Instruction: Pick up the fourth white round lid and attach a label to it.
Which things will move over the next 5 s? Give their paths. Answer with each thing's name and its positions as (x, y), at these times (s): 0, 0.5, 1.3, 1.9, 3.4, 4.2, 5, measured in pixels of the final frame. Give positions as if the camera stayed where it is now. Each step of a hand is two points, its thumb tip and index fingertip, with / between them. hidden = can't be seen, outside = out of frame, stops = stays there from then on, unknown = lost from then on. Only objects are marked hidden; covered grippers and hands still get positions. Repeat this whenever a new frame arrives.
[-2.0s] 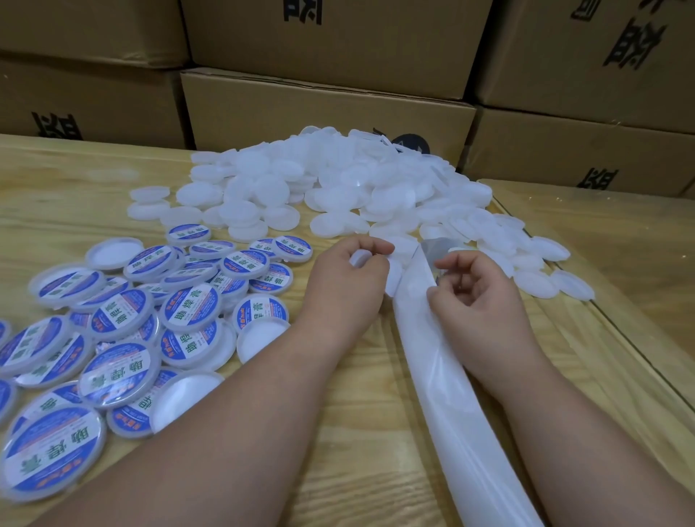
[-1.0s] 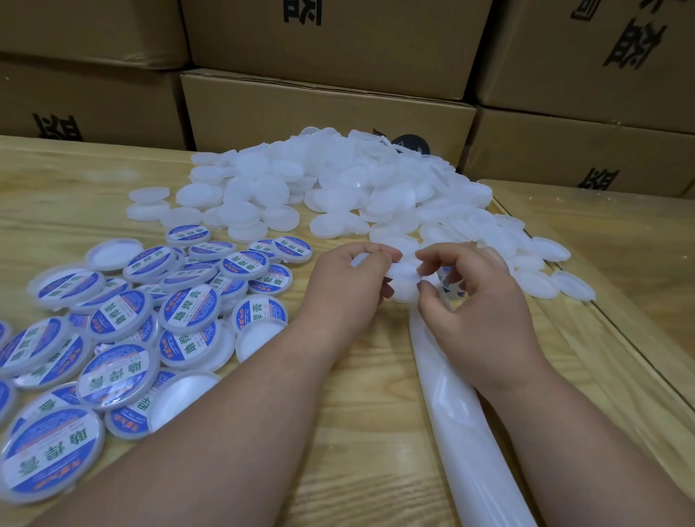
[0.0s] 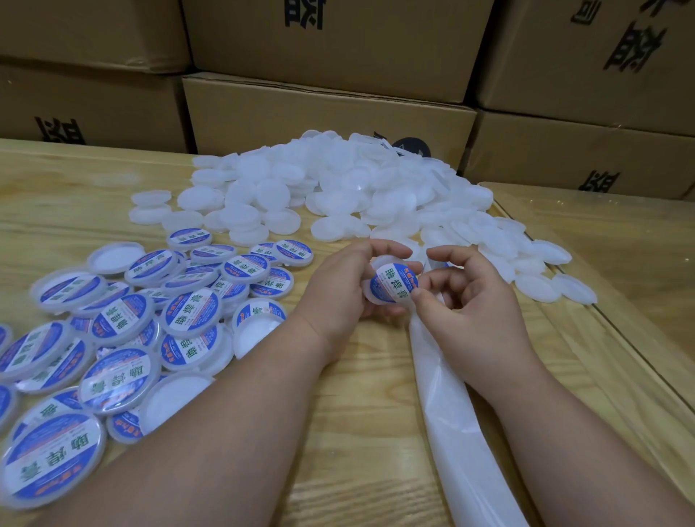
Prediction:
white round lid: (387, 280) (392, 283) (381, 270) (374, 257) (260, 259) stops
white round lid: hidden hidden hidden hidden (414, 303) (389, 277) (401, 289)
label roll with white backing strip: (443, 389) (442, 389) (447, 385) (450, 379) (447, 383) (475, 385) (457, 386)
round blue label: (394, 281) (396, 285) (385, 271) (379, 257) (260, 258) stops
left hand: (372, 277)/(406, 258) (378, 285)/(414, 262) (384, 284)/(403, 247) (360, 227)/(374, 224) (417, 307)/(426, 282) (401, 277)/(422, 261) (424, 291)/(434, 278)
right hand: (413, 289)/(426, 255) (414, 288)/(426, 255) (418, 282)/(431, 253) (456, 273)/(455, 263) (422, 275)/(433, 274) (452, 291)/(437, 293) (423, 294)/(422, 282)

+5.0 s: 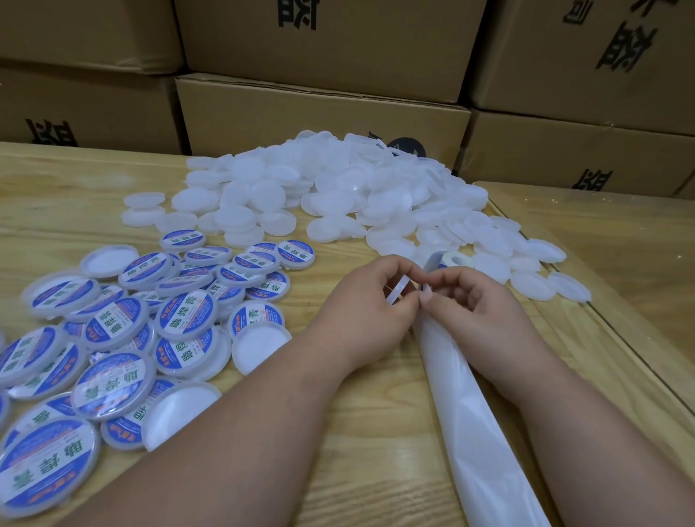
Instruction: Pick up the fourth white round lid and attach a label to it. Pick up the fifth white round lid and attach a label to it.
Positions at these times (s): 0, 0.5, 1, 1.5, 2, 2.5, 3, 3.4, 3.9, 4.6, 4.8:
white round lid: (397, 289) (390, 282) (395, 286) (393, 285) (392, 284) (393, 285) (387, 280) (344, 256) (368, 265) (364, 262) (363, 262)
round blue label: hidden hidden (420, 283) (421, 285) (419, 286) (417, 280) (411, 281) (383, 261) (409, 276) (400, 281) (401, 274)
left hand: (420, 291)/(430, 279) (416, 280)/(423, 269) (421, 288)/(425, 270) (429, 291)/(425, 272) (416, 287)/(423, 270) (416, 284)/(423, 273) (400, 280)/(418, 269) (358, 263)/(376, 248) (381, 273)/(402, 268) (377, 276)/(397, 264) (382, 267)/(399, 263)
right hand: (419, 294)/(418, 282) (425, 312)/(414, 288) (424, 293)/(424, 270) (419, 304)/(417, 275) (425, 312)/(417, 269) (431, 314)/(415, 271) (435, 316)/(413, 267) (433, 316)/(407, 286) (439, 292)/(421, 268) (421, 302)/(403, 267) (420, 301)/(403, 270)

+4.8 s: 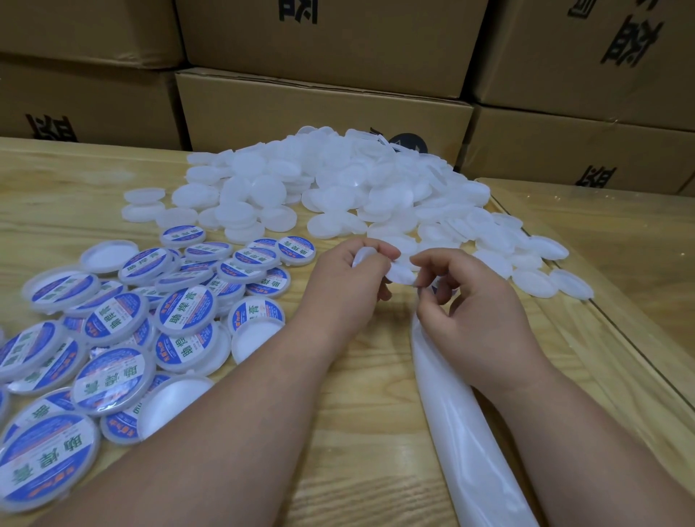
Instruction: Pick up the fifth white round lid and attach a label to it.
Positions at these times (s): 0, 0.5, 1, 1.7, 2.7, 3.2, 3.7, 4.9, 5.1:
white round lid: (364, 258) (375, 257) (384, 270) (389, 273) (377, 260) (341, 234) (269, 239) (312, 289) (312, 289)
round blue label: (402, 271) (419, 265) (396, 274) (401, 277) (378, 261) (343, 234) (269, 238) (312, 289) (312, 289)
left hand: (383, 263)/(401, 259) (367, 231)/(391, 229) (377, 276)/(409, 249) (396, 249)/(416, 256) (396, 274)/(398, 237) (340, 211)/(376, 235) (260, 234)/(314, 220) (432, 277)/(426, 227) (444, 268)/(429, 226)
right hand: (421, 298)/(404, 266) (433, 273)/(439, 250) (414, 279)/(425, 255) (413, 283)/(422, 258) (453, 268)/(438, 258) (483, 272)/(470, 261) (463, 280)/(446, 269) (451, 287)/(454, 303) (460, 286)/(472, 309)

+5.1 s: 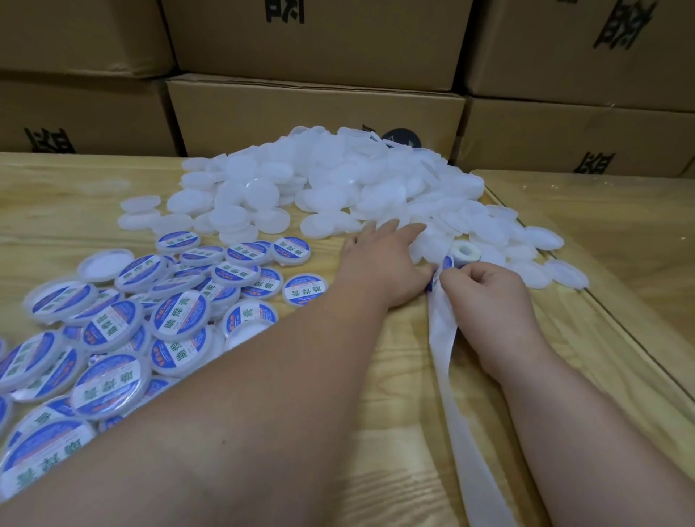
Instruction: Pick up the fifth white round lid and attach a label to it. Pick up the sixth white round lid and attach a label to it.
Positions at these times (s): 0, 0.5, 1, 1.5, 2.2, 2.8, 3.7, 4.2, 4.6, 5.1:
white round lid: hidden (399, 282) (387, 296) (348, 271) (382, 288) (381, 288) (383, 291) (343, 264) stops
label roll with white backing strip: (445, 380) (446, 390) (450, 395) (454, 378) (442, 385) (452, 382) (438, 384) (461, 380) (432, 385) (430, 383)
round blue label: hidden hidden hidden (417, 280) (405, 289) (415, 299) (409, 282) (385, 261) (397, 266) (390, 272)
left hand: (435, 263)/(419, 222) (414, 288)/(410, 257) (424, 320)/(406, 267) (370, 248)/(388, 244) (401, 287)/(417, 278) (408, 280)/(414, 281) (414, 280)/(416, 270) (355, 262)/(373, 251) (367, 264)/(385, 255) (365, 263)/(383, 253)
right hand: (448, 281)/(460, 303) (446, 292)/(469, 308) (439, 296)/(451, 313) (433, 293)/(442, 307) (425, 284)/(413, 290) (416, 264)/(411, 290) (419, 282)/(413, 294) (448, 285)/(467, 303) (424, 280)/(413, 242) (413, 285)/(403, 249)

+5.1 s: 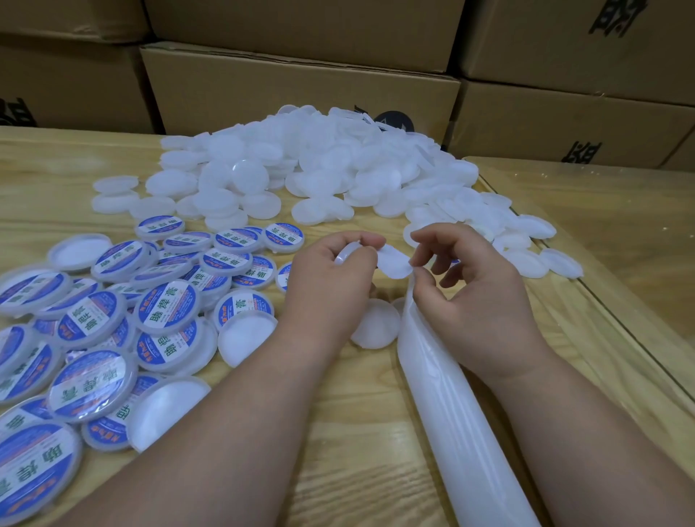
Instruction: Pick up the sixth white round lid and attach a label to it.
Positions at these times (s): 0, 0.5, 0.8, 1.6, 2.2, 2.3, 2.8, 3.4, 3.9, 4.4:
white round lid: (347, 253) (345, 253) (357, 264) (381, 259) (385, 261) (382, 259) (365, 252) (323, 225) (271, 227) (220, 253)
label roll with white backing strip: (434, 375) (433, 372) (454, 371) (446, 371) (447, 372) (447, 372) (442, 370) (454, 367) (453, 357) (456, 358)
round blue label: (393, 261) (393, 253) (412, 243) (390, 263) (393, 264) (391, 262) (367, 252) (324, 224) (271, 226) hidden
left hand: (366, 252)/(385, 241) (372, 250)/(391, 239) (351, 260)/(362, 238) (372, 276)/(406, 239) (382, 264)/(418, 239) (381, 267)/(414, 237) (391, 265)/(386, 223) (340, 225)/(354, 220) (245, 215)/(292, 204) (387, 267)/(393, 239)
right hand: (417, 274)/(408, 237) (415, 273)/(409, 238) (434, 254)/(445, 223) (411, 267)/(420, 233) (410, 268)/(419, 237) (411, 264)/(421, 237) (440, 250)/(431, 242) (460, 249)/(453, 244) (462, 250)/(456, 242) (467, 252)/(462, 245)

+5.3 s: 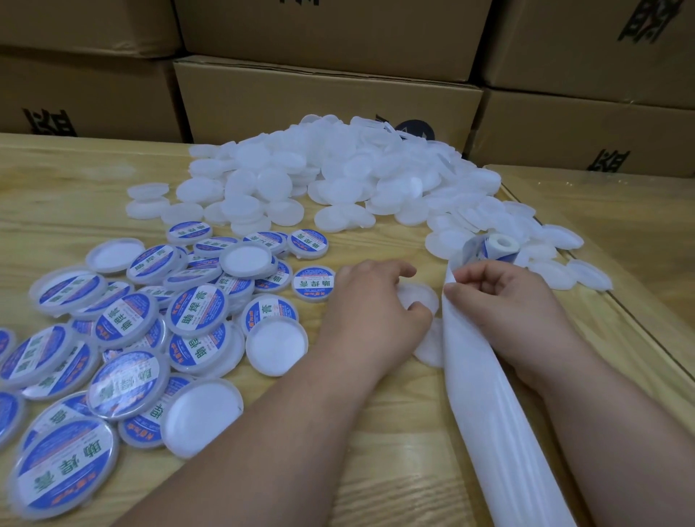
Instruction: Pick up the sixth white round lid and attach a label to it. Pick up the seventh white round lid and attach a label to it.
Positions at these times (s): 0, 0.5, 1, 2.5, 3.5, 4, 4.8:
white round lid: (417, 299) (423, 304) (422, 280) (393, 264) (359, 259) (377, 267) (392, 265)
round blue label: hidden hidden hidden (441, 272) (401, 247) (429, 263) (437, 258)
left hand: (416, 302)/(413, 265) (434, 312)/(428, 259) (413, 283)/(423, 280) (418, 250)/(410, 245) (376, 258)/(396, 236) (398, 262)/(424, 255) (373, 236)/(404, 232)
right hand: (446, 284)/(448, 282) (454, 285)/(449, 281) (453, 281)/(450, 277) (458, 292)/(437, 288) (473, 292)/(455, 257) (451, 279)/(441, 262) (458, 262)/(466, 247)

